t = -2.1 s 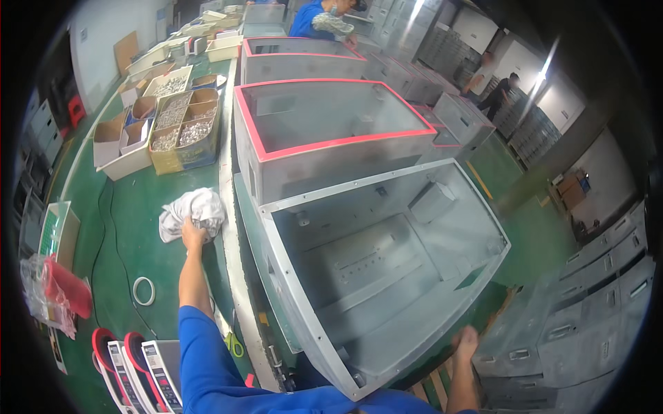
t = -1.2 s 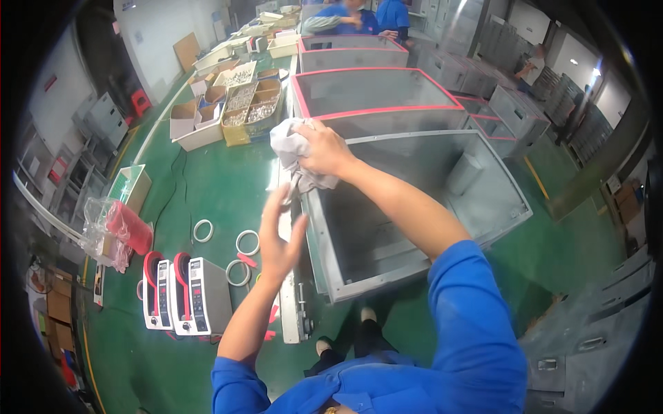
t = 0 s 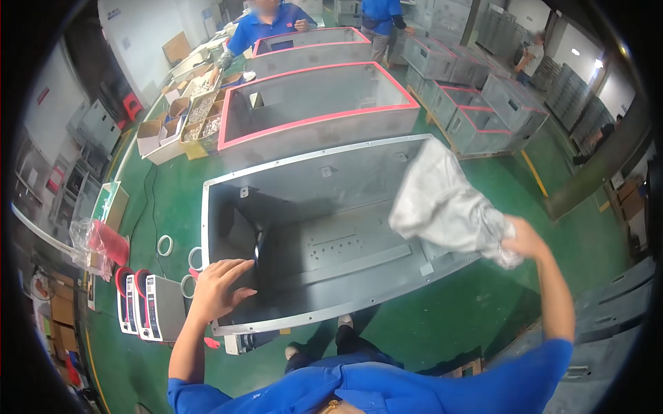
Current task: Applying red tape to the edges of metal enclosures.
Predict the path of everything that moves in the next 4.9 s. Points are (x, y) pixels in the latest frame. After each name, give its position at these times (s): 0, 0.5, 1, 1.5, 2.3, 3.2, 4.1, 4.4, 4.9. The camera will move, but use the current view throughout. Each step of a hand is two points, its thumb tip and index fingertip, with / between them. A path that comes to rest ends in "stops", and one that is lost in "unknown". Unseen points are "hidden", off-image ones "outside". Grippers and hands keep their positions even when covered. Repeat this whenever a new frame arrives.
white cloth rag: (448, 210) (288, 304) (226, 188) (138, 175) (186, 224) stops
long red tape strip: hidden hidden hidden hidden hidden (244, 381) (342, 343) (351, 307) (360, 270)
left hand: (254, 294)/(250, 262) (210, 292)/(214, 258) (198, 310)/(204, 292) (225, 363)/(225, 353) (156, 339)/(153, 335) (240, 388)/(239, 387) (219, 351)/(216, 346) (197, 316)/(193, 311) (184, 303)/(185, 305)
right hand: (500, 243)/(492, 222) (270, 358)/(262, 333) (202, 190)/(200, 164) (115, 159)/(120, 133) (210, 335)/(207, 327) (243, 386)/(241, 379) (474, 308)/(477, 305) (503, 266)/(505, 263) (495, 218)/(495, 217)

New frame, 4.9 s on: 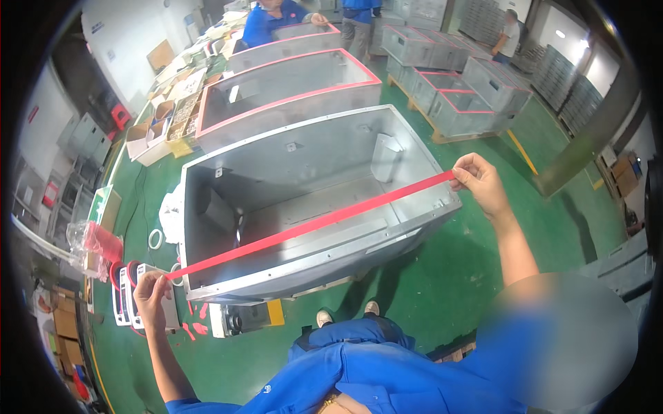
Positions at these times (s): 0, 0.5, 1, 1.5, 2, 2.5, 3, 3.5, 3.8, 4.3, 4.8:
long red tape strip: (314, 225) (340, 224) (351, 240) (348, 244) (348, 245) (349, 245) (352, 245) (343, 251) (341, 251) (338, 252) (334, 254)
left hand: (162, 275)/(164, 278) (162, 277)/(161, 281) (166, 283)/(167, 284) (165, 288)/(165, 289) (163, 292)/(163, 295) (164, 291)/(164, 296) (165, 291)/(164, 294) (167, 292)/(166, 293) (170, 292)/(168, 295) (172, 293)/(169, 295) (175, 292)/(172, 294)
right hand: (455, 171)/(456, 170) (456, 175)/(459, 177) (458, 197)/(460, 197) (456, 200)/(456, 200) (455, 200)/(456, 200) (456, 200)/(457, 200) (457, 201)/(456, 201) (458, 201)/(460, 200) (459, 200)/(461, 199) stops

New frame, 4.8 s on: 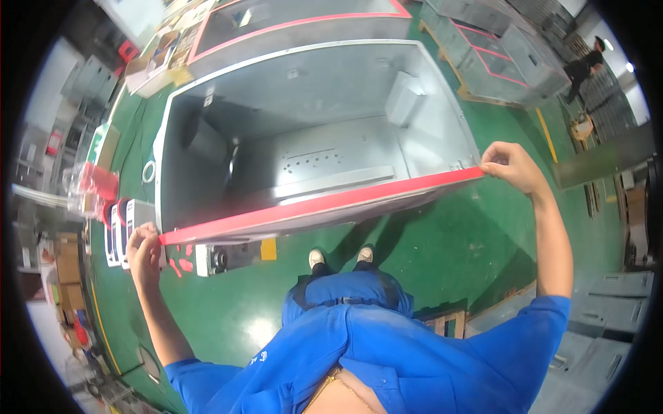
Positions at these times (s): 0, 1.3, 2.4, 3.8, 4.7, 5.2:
long red tape strip: (321, 205) (312, 206) (309, 206) (261, 216) (241, 219) (238, 218)
left hand: (153, 234)/(150, 237) (157, 234)/(153, 240) (159, 235)/(154, 238) (166, 233)/(160, 235) (167, 232)/(164, 235) (170, 229)/(167, 232)
right hand: (484, 167)/(487, 163) (485, 168)/(487, 163) (410, 202)/(404, 181) (344, 218)/(333, 191) (287, 228)/(265, 208) (289, 226)/(268, 206)

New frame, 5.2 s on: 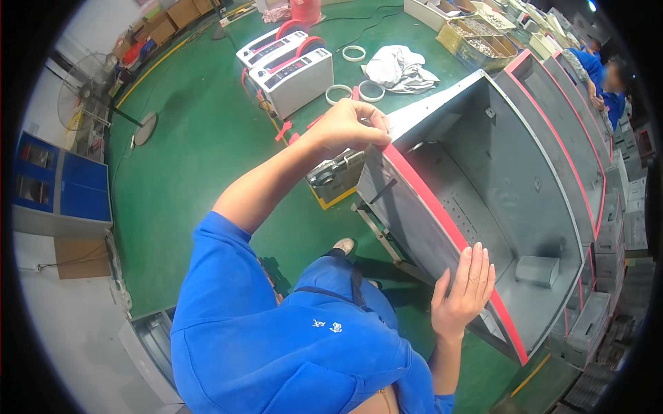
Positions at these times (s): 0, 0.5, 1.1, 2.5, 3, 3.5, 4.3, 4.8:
long red tape strip: (451, 228) (449, 227) (450, 227) (474, 290) (483, 307) (498, 309) (488, 305) (482, 312)
gray metal enclosure: (477, 207) (477, 207) (477, 207) (469, 224) (474, 225) (478, 223) (485, 234) (486, 235)
left hand: (385, 143)/(379, 139) (386, 144)/(379, 140) (387, 146)/(379, 141) (369, 88)/(388, 88) (375, 114)/(387, 105) (425, 195)/(464, 178) (439, 175)/(461, 157) (425, 196)/(444, 171)

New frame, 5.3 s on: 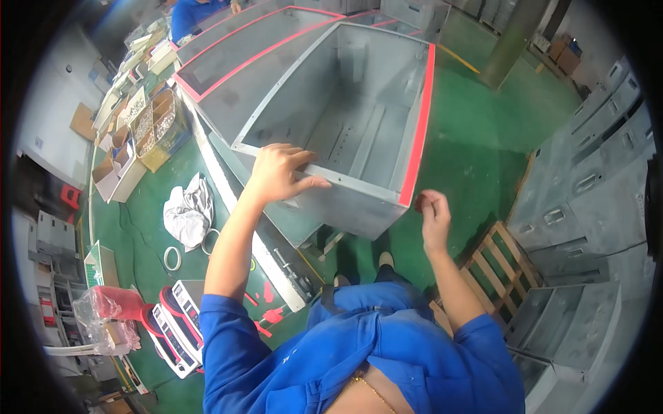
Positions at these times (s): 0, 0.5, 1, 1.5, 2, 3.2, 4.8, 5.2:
long red tape strip: (424, 119) (431, 115) (457, 122) (466, 90) (452, 65) (313, 50) (286, 66) (279, 64)
gray metal enclosure: (344, 126) (349, 128) (377, 149) (405, 133) (423, 113) (354, 105) (331, 120) (324, 113)
left hand: (327, 187)/(312, 159) (335, 198)/(317, 175) (398, 246)/(404, 211) (344, 132)/(372, 96) (412, 139)/(417, 118) (396, 145)/(380, 117) (360, 158)/(327, 127) (353, 145)/(316, 119)
right hand: (426, 202)/(424, 195) (349, 247)/(345, 246) (383, 254)/(380, 245) (398, 233)/(397, 226) (430, 187)/(426, 184) (428, 104)/(422, 103) (436, 101)/(430, 99) (426, 92)/(421, 91)

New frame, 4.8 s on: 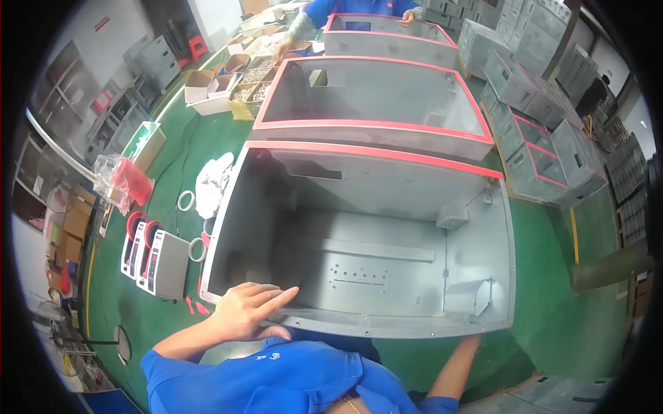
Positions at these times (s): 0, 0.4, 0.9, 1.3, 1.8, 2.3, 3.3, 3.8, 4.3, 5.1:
gray metal enclosure: (360, 246) (361, 234) (373, 236) (364, 235) (366, 234) (365, 234) (370, 236) (371, 232) (365, 230) (377, 227)
left hand: (291, 334)/(294, 287) (298, 321)/(294, 271) (295, 311)/(284, 266) (292, 306)/(287, 274) (293, 304)/(289, 275) (292, 303)/(289, 277) (291, 292)/(284, 266) (282, 289)/(278, 263) (271, 299)/(273, 272) (272, 295)/(267, 271)
right hand: (489, 300)/(489, 292) (492, 283)/(491, 275) (477, 282)/(482, 279) (484, 281)/(491, 274) (492, 283)/(492, 275) (493, 283)/(493, 273) (482, 287)/(488, 282) (499, 296)/(506, 282) (500, 308)/(505, 292) (498, 308)/(501, 292)

